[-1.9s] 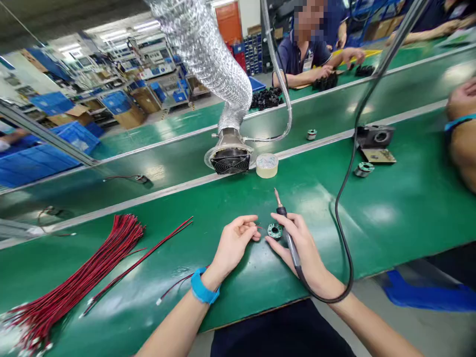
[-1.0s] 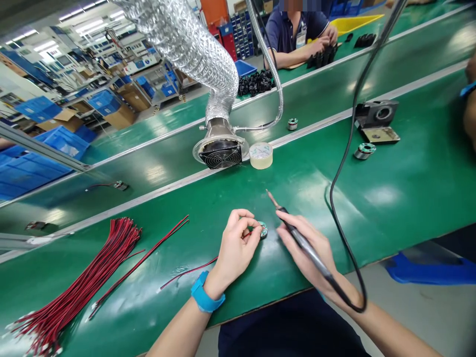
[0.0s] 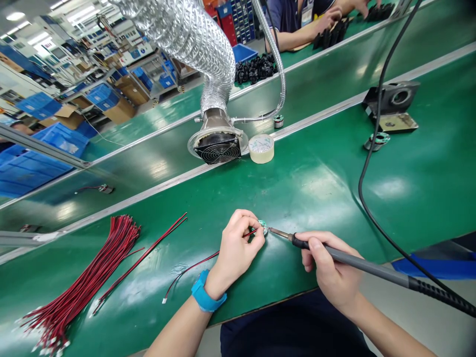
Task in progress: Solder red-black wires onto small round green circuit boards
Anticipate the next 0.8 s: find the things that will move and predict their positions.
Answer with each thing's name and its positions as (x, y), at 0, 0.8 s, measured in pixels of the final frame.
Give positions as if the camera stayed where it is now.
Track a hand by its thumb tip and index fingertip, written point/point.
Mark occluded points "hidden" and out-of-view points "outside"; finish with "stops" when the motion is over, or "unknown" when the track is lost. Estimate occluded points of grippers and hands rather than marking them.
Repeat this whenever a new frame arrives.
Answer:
red-black wire: (201, 262) (205, 242)

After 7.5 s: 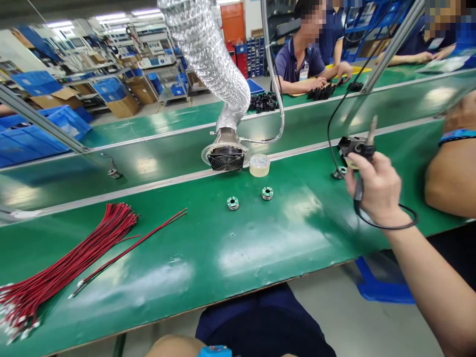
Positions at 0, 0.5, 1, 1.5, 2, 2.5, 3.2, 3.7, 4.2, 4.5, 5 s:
grey soldering iron: (363, 169) (357, 174) (329, 193) (251, 220) (238, 213) (240, 225) (256, 230) (280, 235) (281, 231) stops
round green circuit board: (233, 203) (233, 203) (233, 203) (233, 203) (231, 207) (230, 219) stops
round green circuit board: (340, 173) (345, 174) (321, 187) (246, 216) (250, 209) (254, 203) stops
red-black wire: hidden hidden hidden hidden (164, 218) (167, 225) (179, 222) (184, 222) (186, 221) stops
right hand: (349, 169)/(351, 155) (336, 176)/(337, 162) (312, 192)/(312, 176) (247, 218)/(234, 209) (232, 208)/(222, 197) (229, 227)/(220, 208) (245, 221)/(241, 205) (259, 224)/(249, 222) (261, 221)/(251, 221) stops

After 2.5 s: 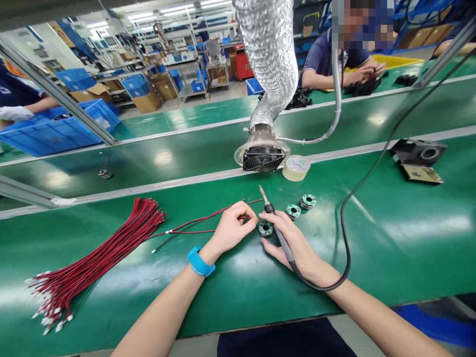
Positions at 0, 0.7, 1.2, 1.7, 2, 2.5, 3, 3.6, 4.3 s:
grey soldering iron: (281, 238) (304, 247) (341, 259) (341, 253) (339, 253) (343, 253) (305, 241) (297, 228) (300, 230)
round green circuit board: (266, 228) (269, 230) (271, 228) (274, 227) (276, 226) (282, 225) (289, 224) (231, 186) (204, 171)
red-black wire: (205, 232) (233, 228) (245, 226) (249, 225) (253, 223) (259, 223) (261, 223) (213, 193) (176, 171)
red-black wire: (195, 222) (195, 222) (195, 222) (195, 222) (195, 222) (195, 222) (195, 222) (210, 214) (225, 206)
left hand: (258, 219)/(254, 225) (267, 227)/(264, 232) (267, 227)/(265, 232) (266, 228)/(266, 232) (266, 228)/(265, 233) (266, 228)/(265, 232) (266, 227)/(265, 231) (220, 198)/(218, 194) (236, 203)/(234, 204)
right hand: (266, 238)/(258, 215) (288, 234)/(284, 214) (310, 241)/(295, 236) (311, 237)/(295, 234) (310, 237)/(295, 233) (313, 236)/(297, 231) (296, 224)/(281, 212) (288, 224)/(278, 206) (290, 222)/(279, 208)

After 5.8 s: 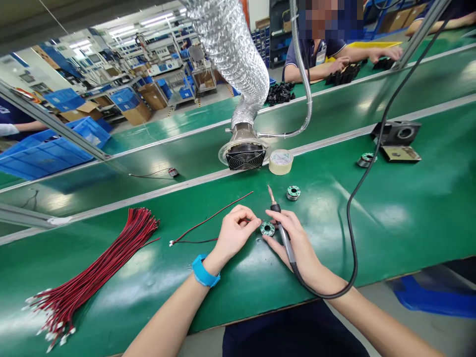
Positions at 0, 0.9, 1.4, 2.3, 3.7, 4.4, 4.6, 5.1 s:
grey soldering iron: (285, 238) (342, 255) (342, 249) (342, 254) (298, 207) (290, 227) (289, 234) (288, 239)
round green circuit board: (293, 192) (293, 192) (293, 192) (293, 192) (287, 197) (275, 216) (272, 222) (270, 231)
round green circuit board: (268, 229) (274, 229) (276, 228) (278, 225) (186, 176) stops
red-black wire: (208, 241) (228, 233) (233, 231) (242, 227) (156, 193) stops
red-black wire: (210, 217) (210, 217) (210, 217) (210, 217) (210, 217) (213, 238) stops
left hand: (261, 220)/(258, 226) (269, 230)/(266, 236) (270, 230)/(266, 236) (268, 229)/(265, 237) (226, 183)/(224, 180) (263, 214)/(264, 219) stops
right hand: (268, 234)/(265, 212) (309, 235)/(294, 240) (313, 230)/(297, 236) (312, 230)/(299, 228) (289, 201)/(283, 188) (275, 220)/(271, 201) (273, 227)/(268, 208) (268, 237)/(267, 212)

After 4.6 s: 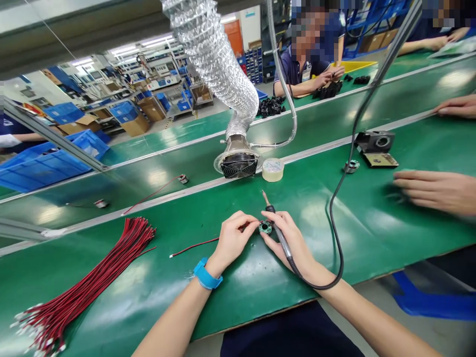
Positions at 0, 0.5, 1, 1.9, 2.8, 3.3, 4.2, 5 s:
grey soldering iron: (281, 238) (281, 243) (286, 245) (340, 258) (340, 251) (338, 250) (339, 250) (360, 172)
round green circuit board: (266, 227) (262, 235) (265, 235) (279, 230) (285, 225) (289, 222) (299, 219) (330, 222)
red-black wire: (208, 242) (207, 244) (211, 241) (231, 233) (238, 231) (240, 230) (244, 228) (250, 229)
left hand: (258, 222)/(259, 226) (256, 221)/(256, 227) (258, 225)/(256, 231) (270, 236)/(268, 242) (269, 235)/(267, 241) (268, 234)/(267, 242) (268, 234)/(266, 242) (270, 230)/(264, 241)
right hand: (266, 232)/(261, 213) (262, 242)/(260, 217) (265, 245)/(264, 218) (307, 240)/(295, 243) (311, 236)/(298, 239) (309, 235)/(297, 238) (308, 234)/(295, 236) (347, 169)/(343, 155)

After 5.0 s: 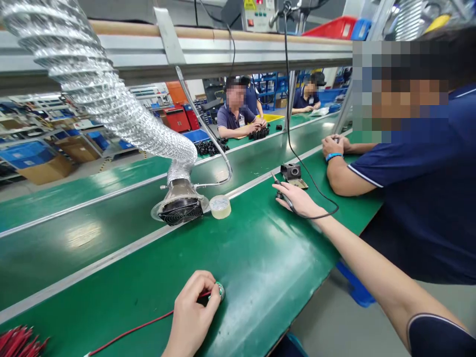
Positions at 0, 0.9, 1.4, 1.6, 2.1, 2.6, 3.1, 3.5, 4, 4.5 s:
grey soldering iron: (287, 199) (239, 258) (245, 258) (243, 259) (248, 254) (244, 263) (238, 272) (241, 270) (244, 292) (244, 297)
round green circuit board: (219, 291) hidden hidden hidden outside stops
round green circuit board: hidden (227, 262) (232, 259) (231, 258) (237, 259) (230, 265) (222, 272) (224, 271) (222, 292) (222, 293)
red-black wire: (152, 321) outside outside outside outside stops
left hand: (219, 282)/(214, 299) (226, 291)/(220, 288) (166, 274)/(165, 268) (151, 232)/(150, 234) (152, 248)/(154, 237) outside outside outside outside (142, 336)/(142, 335)
right hand: (279, 198)/(273, 187) (228, 258)/(222, 245) (228, 253)/(224, 239) (229, 252)/(224, 238) (231, 257)/(230, 235) unknown

